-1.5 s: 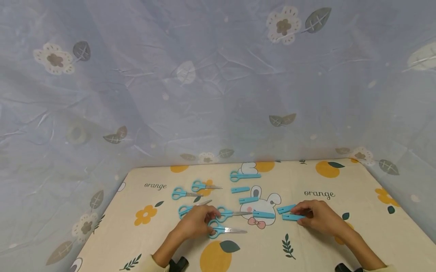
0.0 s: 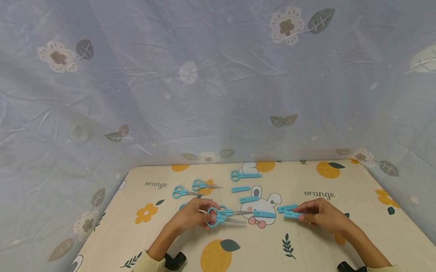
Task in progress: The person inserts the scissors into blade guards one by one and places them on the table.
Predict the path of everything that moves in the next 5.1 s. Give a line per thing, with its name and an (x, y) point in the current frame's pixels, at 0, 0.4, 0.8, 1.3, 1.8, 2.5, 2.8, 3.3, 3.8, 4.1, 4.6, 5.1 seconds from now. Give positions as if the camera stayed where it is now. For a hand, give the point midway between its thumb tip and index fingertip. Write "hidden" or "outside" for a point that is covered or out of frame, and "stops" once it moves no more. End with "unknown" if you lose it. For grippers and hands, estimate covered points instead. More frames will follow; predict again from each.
blue-handled scissors: (221, 218) (222, 213) (223, 209) (224, 204) (227, 203) (232, 203) (234, 203) (235, 204) (237, 205) (238, 205) stops
blue blade guard: (294, 215) (292, 218) (289, 214) (287, 211) (282, 208) (276, 207) (274, 207) (272, 207) (271, 208) (270, 207) stops
left hand: (217, 212) (218, 206) (219, 202) (221, 199) (224, 197) (229, 197) (230, 198) (232, 199) (234, 198) (235, 200) (236, 201) (237, 202)
right hand: (294, 214) (292, 215) (291, 212) (289, 209) (284, 205) (278, 205) (275, 205) (274, 205) (273, 206) (273, 206) (270, 206) (268, 207)

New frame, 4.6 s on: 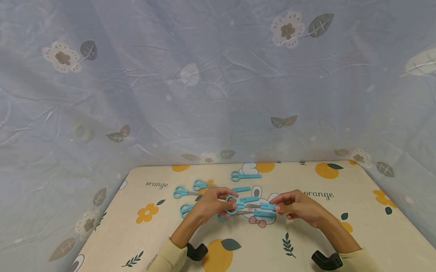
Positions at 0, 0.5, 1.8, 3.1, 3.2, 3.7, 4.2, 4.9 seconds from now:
blue blade guard: (268, 207) (267, 207) (264, 210) (264, 210) stops
left hand: (237, 201) (238, 202) (241, 205) (243, 205) stops

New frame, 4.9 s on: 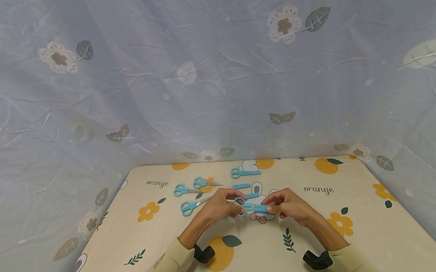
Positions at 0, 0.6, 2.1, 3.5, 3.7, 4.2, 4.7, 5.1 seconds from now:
blue-handled scissors: (247, 207) (248, 207) (248, 209) (251, 206) (252, 204) (254, 197) (255, 194) (256, 191)
blue blade guard: (261, 209) (261, 209) (261, 209) (262, 207) (264, 205) (265, 198) (265, 194) (266, 191)
left hand: (245, 204) (246, 205) (248, 209) (252, 205) (252, 202) (255, 196) (255, 192) (255, 188)
right hand: (263, 205) (264, 206) (263, 207) (264, 204) (266, 202) (268, 196) (267, 192) (269, 189)

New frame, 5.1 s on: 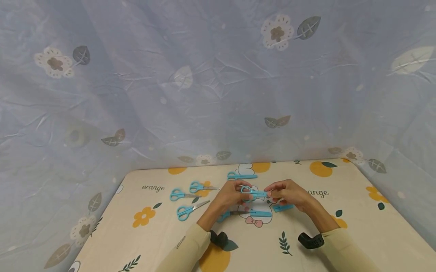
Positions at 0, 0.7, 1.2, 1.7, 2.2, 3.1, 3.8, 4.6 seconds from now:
blue-handled scissors: (252, 194) (256, 188) (256, 183) (258, 182) (258, 182) (262, 184) stops
blue blade guard: (262, 194) (266, 188) (268, 183) (270, 182) (270, 182) (275, 183) stops
left hand: (251, 191) (252, 185) (251, 180) (252, 179) (252, 180) (246, 180) (232, 183) (227, 192)
right hand: (265, 192) (270, 185) (274, 182) (275, 181) (276, 180) (280, 182) (281, 196) (281, 201)

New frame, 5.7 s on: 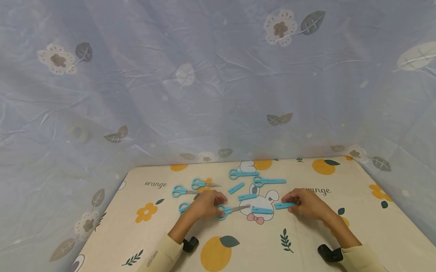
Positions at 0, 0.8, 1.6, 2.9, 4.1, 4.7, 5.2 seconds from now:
blue-handled scissors: (228, 211) (228, 211) (227, 212) (227, 205) (231, 203) (235, 204) (236, 203)
blue blade guard: (285, 206) (284, 205) (285, 205) (282, 206) (275, 207) (273, 207) (271, 207)
left hand: (225, 209) (222, 212) (221, 213) (223, 200) (227, 198) (230, 198) (232, 197)
right hand: (284, 205) (283, 205) (284, 207) (281, 207) (276, 207) stops

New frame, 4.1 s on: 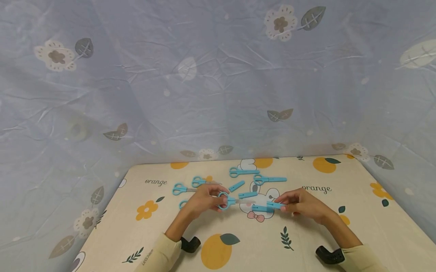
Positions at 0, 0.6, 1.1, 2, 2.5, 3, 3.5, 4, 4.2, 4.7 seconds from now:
blue-handled scissors: (232, 201) (235, 202) (237, 201) (239, 203) (240, 204) (241, 205) (243, 205) stops
blue blade guard: (275, 206) (273, 205) (272, 205) (268, 204) (267, 206) (265, 207) (263, 207) stops
left hand: (227, 196) (230, 196) (232, 194) (235, 200) (236, 201) (238, 202) (240, 202) stops
right hand: (276, 205) (275, 205) (273, 204) (271, 204) (269, 205) (268, 206) (265, 207) stops

